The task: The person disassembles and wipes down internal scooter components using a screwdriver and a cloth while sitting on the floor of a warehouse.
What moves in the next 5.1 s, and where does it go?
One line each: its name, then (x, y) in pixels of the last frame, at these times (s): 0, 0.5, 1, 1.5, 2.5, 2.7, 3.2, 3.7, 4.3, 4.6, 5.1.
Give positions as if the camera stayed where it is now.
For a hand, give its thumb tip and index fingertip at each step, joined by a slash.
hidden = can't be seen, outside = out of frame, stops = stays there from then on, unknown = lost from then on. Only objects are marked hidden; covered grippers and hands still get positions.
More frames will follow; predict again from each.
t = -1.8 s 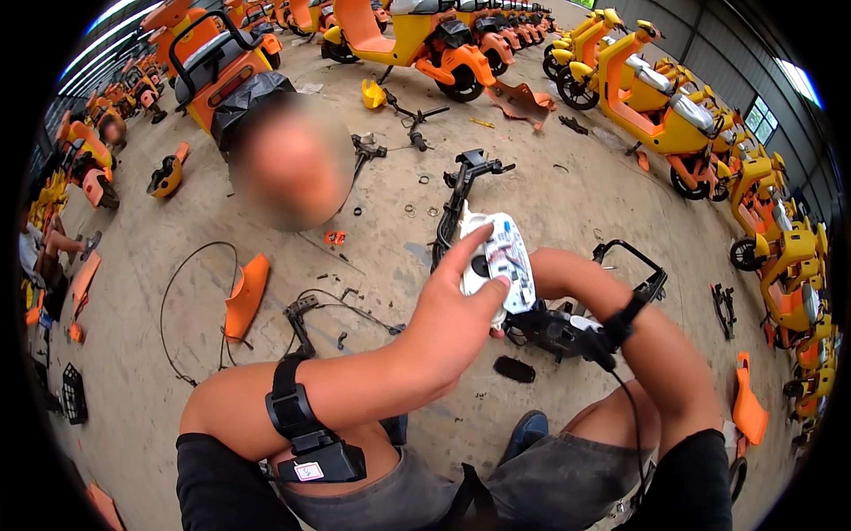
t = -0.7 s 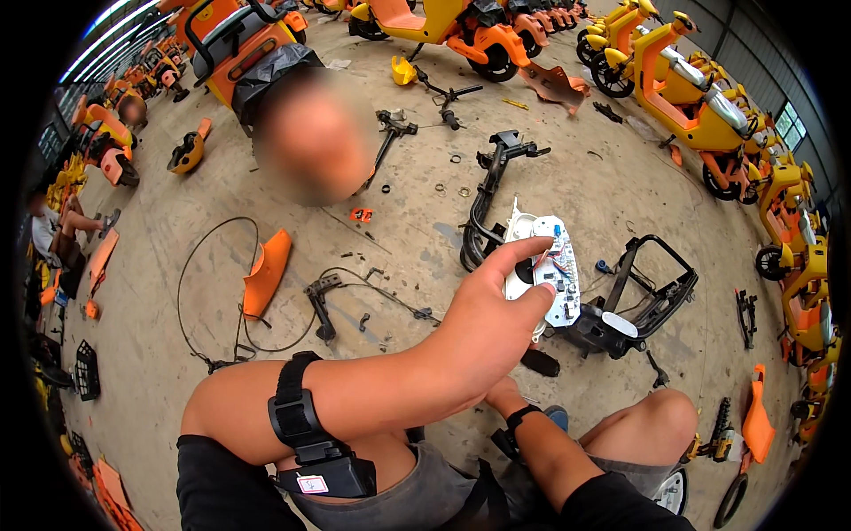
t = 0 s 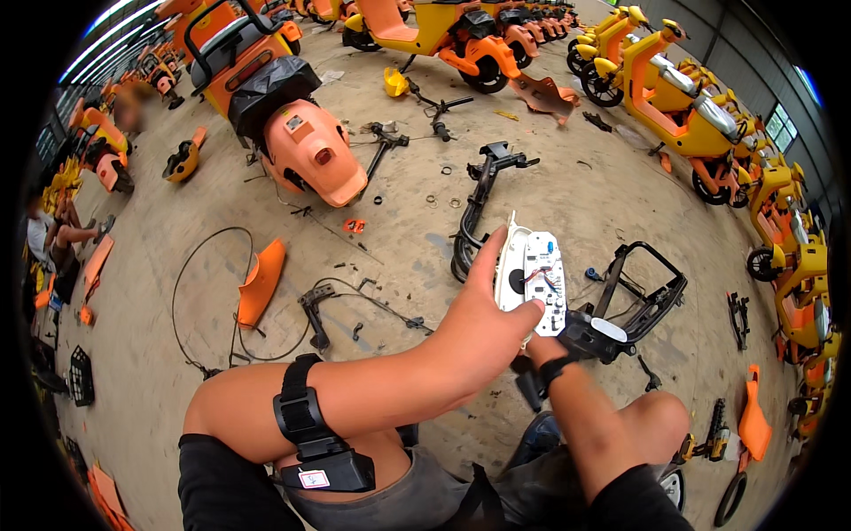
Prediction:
white oval plastic housing: (515, 281) (523, 284) (511, 283) (514, 294) (541, 306) (539, 298) (552, 267) (513, 280) (516, 274) (512, 272) (529, 279)
oval circuit board: (544, 283) (551, 289) (538, 285) (541, 293) (580, 292) (581, 293) (586, 293) (545, 288) (547, 268) (536, 259) (566, 318)
white perforated oval plate: hidden hidden hidden hidden hidden hidden hidden (562, 294) (566, 283) (574, 271) (551, 291)
black-handled screwdriver: hidden hidden (593, 349) (587, 356) (608, 351) (610, 344) (630, 307) (620, 316) (609, 326) (603, 331) (599, 304)
left hand: (540, 303)/(499, 239) (552, 315)/(516, 247) (537, 308)/(519, 264) (530, 298)/(530, 279) (549, 293)/(557, 285) (549, 314)/(554, 285) (540, 307)/(552, 247) (531, 298)/(524, 266) (538, 301)/(531, 261) (515, 265)/(528, 262) (553, 291)/(542, 277)
right hand: (495, 322)/(497, 318) (560, 254)/(547, 263) (559, 270)/(542, 278) (555, 283)/(540, 288) (596, 272)/(581, 282) (599, 275)/(583, 276) (601, 302)/(595, 270) (574, 307)/(558, 276) (577, 287)/(562, 267) (589, 277)/(572, 258) (571, 299)/(553, 274)

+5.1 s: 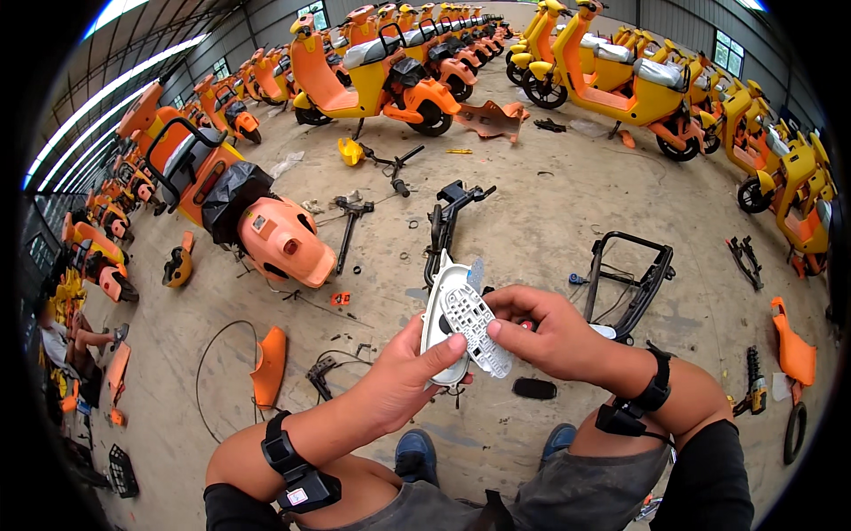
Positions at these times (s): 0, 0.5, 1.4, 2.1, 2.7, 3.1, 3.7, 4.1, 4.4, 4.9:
white oval plastic housing: (443, 323) (463, 327) (480, 354) (468, 332) (466, 342) (472, 346) stops
oval circuit board: (489, 348) (485, 310) (484, 370) (470, 334) (471, 347) (476, 350) stops
white perforated oval plate: (473, 327) (513, 288) (509, 305) (523, 273) (498, 282) stops
left hand: (458, 331)/(465, 315) (481, 340)/(487, 315) (499, 351)/(508, 345) (472, 341)/(480, 321) (480, 354)/(487, 338) (481, 352)/(490, 338) (482, 359)/(495, 339) (488, 377)/(491, 339) (491, 378)/(493, 339) (492, 385)/(494, 344)
right hand: (490, 330)/(476, 309) (530, 285)/(510, 264) (504, 321)/(505, 297) (522, 269)/(512, 276) (489, 308)/(492, 308) (491, 307)/(505, 317) (493, 306)/(503, 317) (492, 308)/(501, 314) stops

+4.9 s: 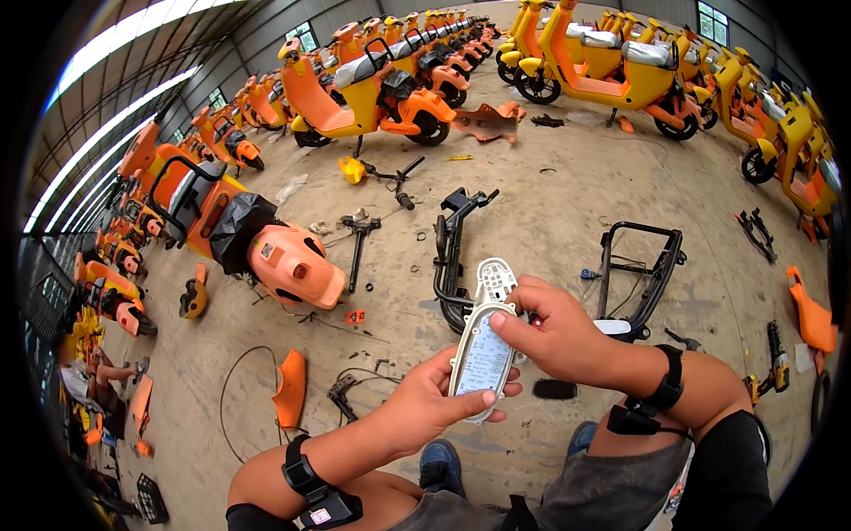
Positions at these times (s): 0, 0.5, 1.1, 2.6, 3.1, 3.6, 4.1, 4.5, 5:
white oval plastic housing: (480, 361) (481, 360) (483, 362) (487, 366) (488, 364) (484, 362) (444, 333) (459, 333) (453, 335)
oval circuit board: (484, 362) (487, 367) (487, 366) (490, 368) (490, 366) (487, 366) (457, 338) (472, 350) (482, 338)
left hand: (498, 394)/(499, 352) (486, 373)/(504, 351) (488, 371)/(506, 353) (486, 369)/(511, 350) (491, 372)/(512, 352) (487, 370)/(505, 356) (435, 334)/(463, 322) (453, 351)/(456, 323) (439, 333)/(442, 315)
right hand: (494, 323)/(504, 325) (494, 321)/(501, 321) (495, 321)/(504, 323) (502, 317)/(504, 318) (502, 317)/(506, 319) (497, 321)/(510, 325) (490, 314)/(497, 314) (481, 343)/(489, 330) (500, 329)/(503, 326)

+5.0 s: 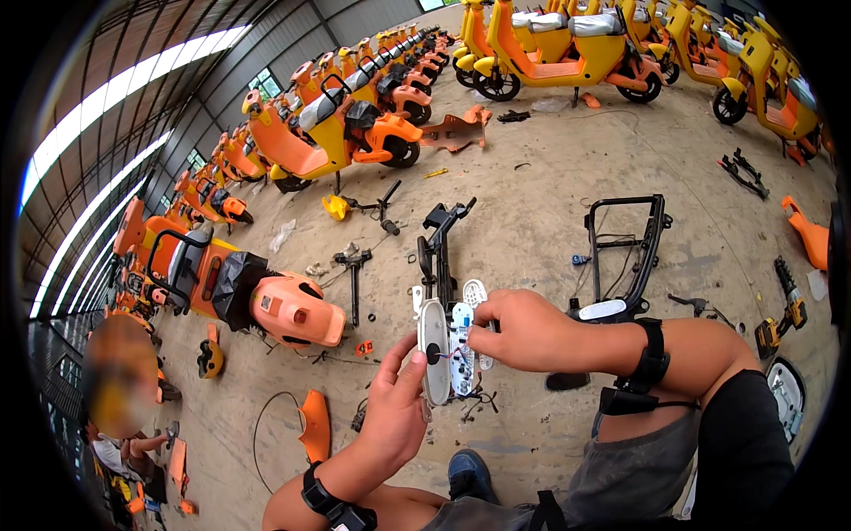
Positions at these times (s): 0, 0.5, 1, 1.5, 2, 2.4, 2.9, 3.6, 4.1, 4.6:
white oval plastic housing: (433, 352) (417, 354) (418, 358) (425, 359) (430, 345) (424, 320) (415, 324) (433, 368) (440, 313) (418, 354)
oval circuit board: (463, 349) (429, 349) (427, 349) (432, 350) (440, 339) (442, 329) (435, 340) (428, 338) (456, 288) (439, 354)
white perforated oval plate: (476, 303) (483, 319) (470, 325) (529, 375) (534, 402) hidden hidden (523, 409) stops
black-handled screwdriver: hidden hidden hidden hidden (568, 327) (566, 359) (580, 377) hidden hidden (536, 344)
left hand: (418, 352)/(423, 334) (402, 353)/(415, 345) (398, 355)/(421, 350) (406, 353)/(426, 352) (418, 347)/(435, 342) (419, 338)/(436, 328) (408, 344)/(434, 338) (396, 346)/(439, 336) (386, 350)/(419, 347) (421, 360)/(430, 356)
right hand: (476, 339)/(483, 334) (476, 328)/(483, 331) (482, 340)/(463, 303) (537, 371)/(527, 365) (546, 392)/(543, 391) (532, 398)/(530, 395) (541, 409)/(540, 407) (471, 335)/(456, 298) (455, 336)/(478, 349) (441, 408)/(469, 389)

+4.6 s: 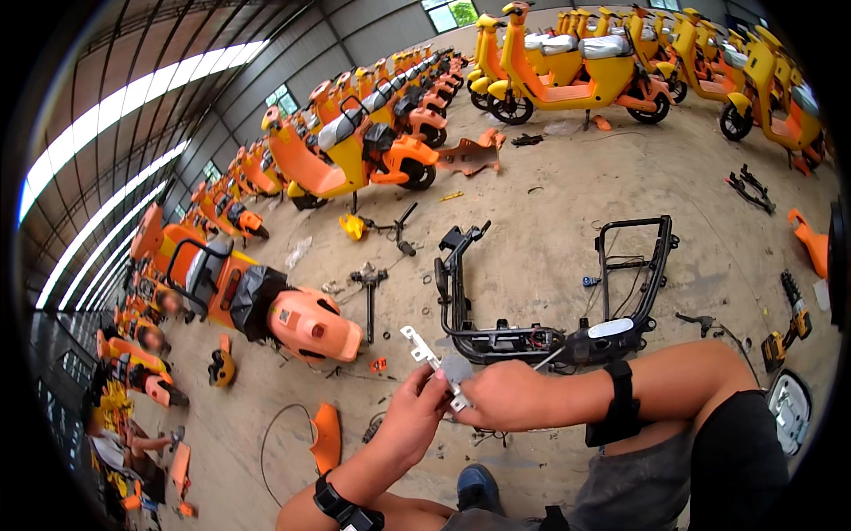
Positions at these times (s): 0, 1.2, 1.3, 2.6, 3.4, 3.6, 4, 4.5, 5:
white oval plastic housing: (436, 368) (435, 386) (436, 386) (418, 393) (422, 413) (425, 422) (432, 409) (443, 416) (448, 411)
oval circuit board: (456, 368) (451, 413) (450, 416) (438, 421) (436, 440) (441, 447) (461, 418) (452, 448) (454, 443)
black-handled screwdriver: (547, 360) (530, 286) (529, 289) (501, 358) (487, 406) (482, 416) (480, 406) (482, 424) (479, 423)
left hand: (439, 373)/(447, 370) (409, 404)/(454, 361) (410, 405)/(454, 361) (392, 415)/(447, 360) (409, 435)/(452, 390) (413, 444)/(460, 396) (391, 403)/(467, 397) (418, 421)/(467, 422) (429, 421)/(466, 416)
right hand: (456, 418)/(483, 402) (508, 291)/(494, 245) (511, 285)/(498, 241) (512, 356)/(516, 340) (529, 412)/(498, 397) (538, 420)/(504, 407) (532, 413)/(504, 397) (543, 433)/(499, 418) (532, 439)/(493, 419)

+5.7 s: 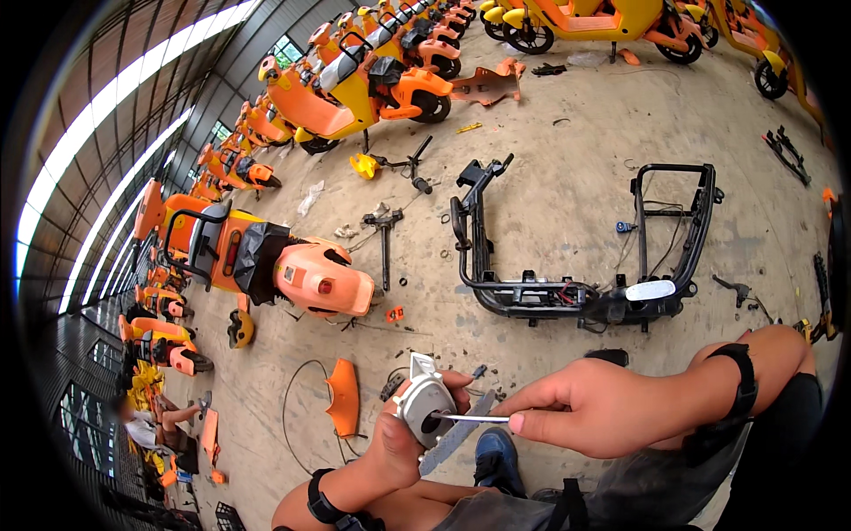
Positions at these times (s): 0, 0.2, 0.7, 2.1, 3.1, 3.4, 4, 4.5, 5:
white oval plastic housing: (425, 405) (417, 408) (431, 412) (452, 413) (464, 409) (466, 406) (497, 423) (422, 407) (440, 406)
oval circuit board: (456, 434) (449, 437) (453, 443) (453, 456) (462, 456) (464, 453) (470, 480) (449, 436) (462, 444)
black-handled screwdriver: (495, 419) (492, 417) (501, 431) (505, 435) (506, 439) (500, 440) (503, 453) (499, 422) (497, 434)
left hand: (383, 427)/(464, 379) (370, 428)/(462, 377) (376, 428)/(473, 383) (413, 430)/(490, 391) (440, 429)/(494, 392) (444, 420)/(493, 391) (483, 443)/(519, 403) (373, 403)/(464, 368) (396, 416)/(481, 376)
right hand: (516, 428)/(494, 421) (522, 426)/(504, 416) (542, 439)/(515, 424) (547, 445)/(520, 430) (550, 446)/(522, 435) (546, 451)/(517, 436) (542, 458)/(525, 446) (547, 434)/(517, 418) (544, 447)/(518, 425)

